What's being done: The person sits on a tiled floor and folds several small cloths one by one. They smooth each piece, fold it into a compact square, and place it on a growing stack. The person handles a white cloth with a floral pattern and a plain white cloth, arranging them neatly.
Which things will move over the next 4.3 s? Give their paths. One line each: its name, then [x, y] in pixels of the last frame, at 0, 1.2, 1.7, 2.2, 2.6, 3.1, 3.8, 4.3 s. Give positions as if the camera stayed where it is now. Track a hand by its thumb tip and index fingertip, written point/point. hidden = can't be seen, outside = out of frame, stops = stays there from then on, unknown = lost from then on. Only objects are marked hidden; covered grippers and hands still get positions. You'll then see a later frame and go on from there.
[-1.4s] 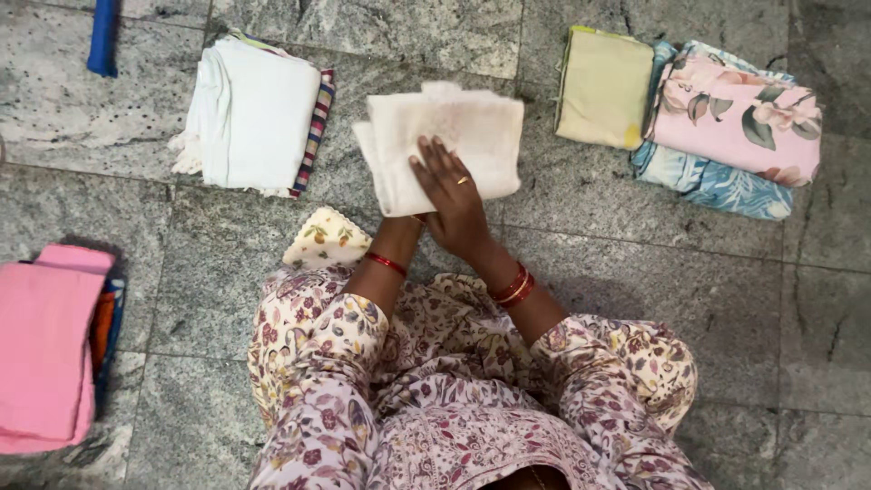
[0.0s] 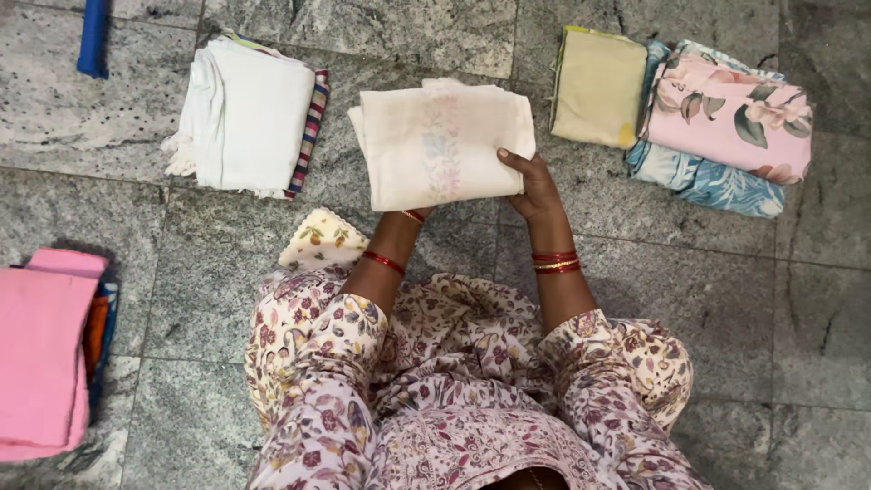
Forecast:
cream cloth with faint floral print: [444, 146] [441, 146] [472, 131] [487, 124] [495, 121] stops
left hand: [402, 144]/[432, 135] [396, 141]/[433, 134] [373, 137]/[424, 116] [442, 151]/[441, 135] [453, 155]/[450, 134] [450, 148]/[442, 125] [443, 146]/[432, 121] [443, 146]/[434, 120]
right hand: [502, 153]/[498, 136] [506, 148]/[507, 129] [525, 143]/[535, 125] [555, 133]/[547, 120] [538, 138]/[525, 117] [545, 137]/[540, 121] stops

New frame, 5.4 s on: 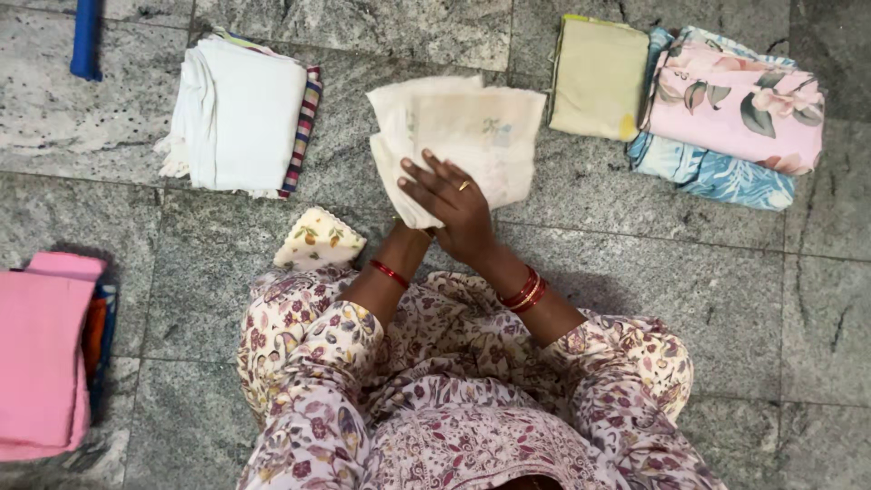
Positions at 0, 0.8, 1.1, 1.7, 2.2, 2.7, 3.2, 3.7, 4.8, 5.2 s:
cream cloth with faint floral print: [457, 147] [433, 139] [436, 144] [445, 153] [441, 154] [449, 151] [456, 158] [458, 142] [488, 123] [488, 120]
left hand: [417, 147]/[444, 138] [445, 162]/[431, 131] [449, 167]/[434, 134] [455, 186]/[439, 149] [450, 202]/[435, 166] [460, 180]/[439, 144] [460, 184]/[439, 150] [423, 143]/[445, 132] [446, 144]/[438, 124] [439, 136]/[437, 123]
right hand: [408, 210]/[402, 179] [509, 134]/[513, 119] [499, 142]/[517, 122] [433, 190]/[455, 125] [413, 241]/[396, 178] [457, 175]/[467, 116] [388, 190]/[392, 117] [488, 91]/[459, 61] [580, 130]/[567, 116] [579, 134]/[547, 117]

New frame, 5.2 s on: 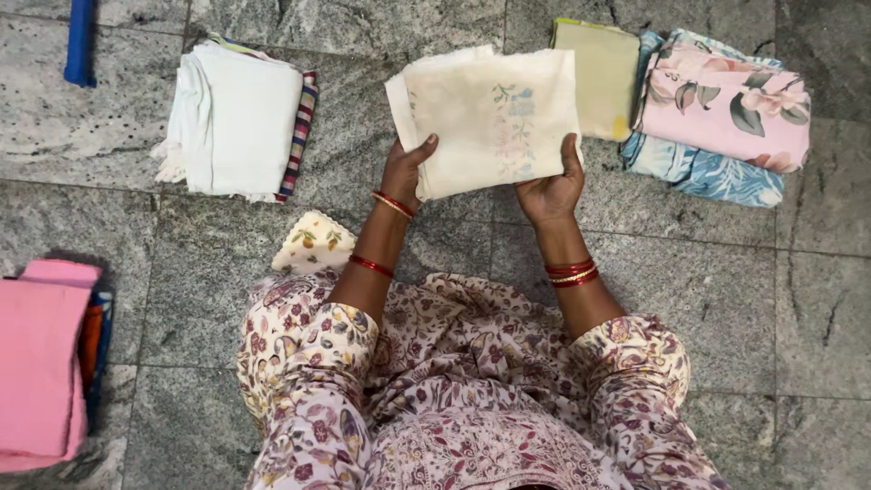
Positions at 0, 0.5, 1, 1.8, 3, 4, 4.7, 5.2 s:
cream cloth with faint floral print: [485, 120] [484, 119] [483, 121] [488, 128] [574, 141] [563, 173] stops
pale green folded cloth: [597, 79] [597, 79] [597, 79] [597, 79] [597, 79] [597, 79] [592, 58] [575, 43]
stack of pink floral and blue cloths: [720, 117] [720, 117] [720, 117] [720, 117] [720, 117] [721, 104] [725, 87] [725, 87]
left hand: [436, 136]/[434, 123] [433, 132]/[395, 102] [424, 123]/[415, 122] [424, 132]/[412, 125] [447, 154]/[439, 125] [410, 153]/[407, 130] stops
right hand: [576, 134]/[544, 116] [584, 137]/[546, 116] [582, 138]/[544, 114] [534, 147]/[516, 129] [606, 155]/[603, 142] [668, 147]/[719, 158] [584, 113]/[608, 106] [552, 117]/[575, 80]

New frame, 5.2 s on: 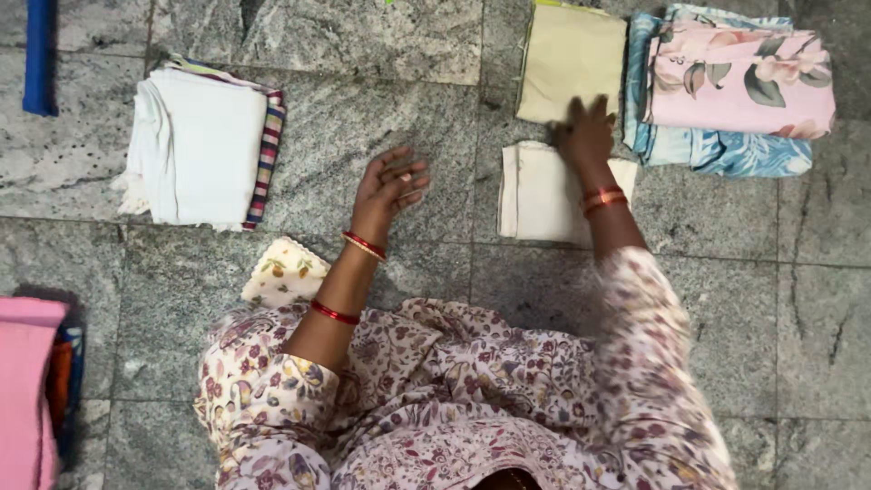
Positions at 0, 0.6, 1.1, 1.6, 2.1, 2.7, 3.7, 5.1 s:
cream cloth with faint floral print: [562, 193] [569, 185] [570, 174] stops
plain white fringed cloth: [199, 150] [199, 150] [199, 150] [215, 147] [205, 144] [450, 153] [442, 137] [420, 143]
small cloth with yellow flowers: [284, 272] [284, 272] [274, 287] stops
left hand: [405, 176]/[403, 151] [323, 150]/[316, 122] [210, 148]/[210, 124] [276, 136]/[233, 119] [243, 152]/[215, 119] [436, 198]/[456, 168] [414, 221]/[421, 183] [419, 224]/[420, 175]
right hand: [554, 135]/[576, 98] [538, 203]/[542, 145] [306, 287]/[305, 243] [370, 267]/[367, 242] [444, 237]/[441, 227] [475, 193]/[482, 179] [443, 160]/[450, 110] [446, 139]/[467, 97]

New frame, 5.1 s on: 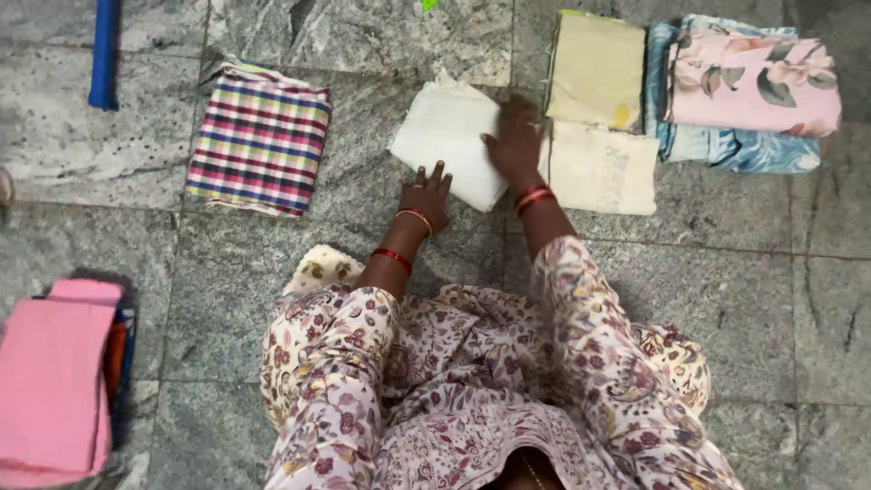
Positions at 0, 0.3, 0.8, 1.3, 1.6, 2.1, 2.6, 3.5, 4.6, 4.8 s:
plain white fringed cloth: [453, 142] [454, 143] [457, 138] [449, 142] [463, 148] [464, 150] [425, 120] [478, 137] [491, 121] [478, 131]
left hand: [448, 223]/[449, 174] [448, 223]/[449, 173] [443, 210]/[442, 166] [444, 208]/[429, 161] [445, 207]/[431, 161] [456, 193]/[437, 157] [420, 133]/[437, 132] [465, 172]/[466, 148] [408, 156]/[410, 121] [419, 160]/[421, 128]
right hand: [476, 139]/[497, 97] [470, 147]/[476, 115] [504, 150]/[531, 123] [494, 149]/[511, 143] [505, 158]/[520, 140] [488, 164]/[511, 145] [444, 161]/[464, 130] [495, 159]/[502, 138] [599, 141]/[594, 117] [561, 143]/[563, 121]

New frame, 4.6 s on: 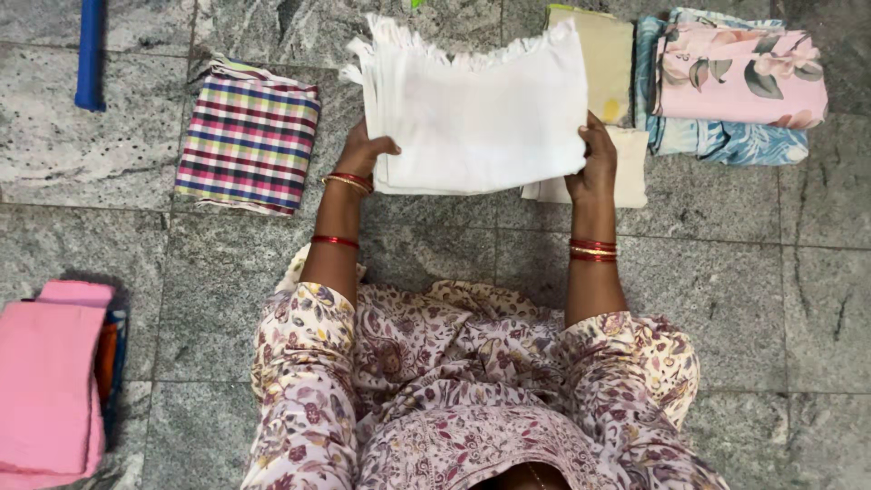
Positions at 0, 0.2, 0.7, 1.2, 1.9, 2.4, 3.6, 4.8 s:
plain white fringed cloth: [475, 112] [463, 122] [436, 124] [434, 122] [422, 110] [406, 105] [400, 101] [467, 98]
left hand: [394, 149]/[395, 114] [405, 152]/[407, 120] [428, 160]/[430, 125] [431, 155]/[431, 122] [408, 137]/[403, 110] [396, 127]/[384, 94] [397, 123]/[379, 90] [414, 110]/[401, 89]
right hand: [582, 129]/[577, 105] [544, 131]/[546, 110] [458, 157]/[461, 130] [462, 150]/[458, 123] [421, 217]/[412, 193] [411, 214]/[409, 224] [489, 134]/[485, 129] [496, 120]/[509, 87]

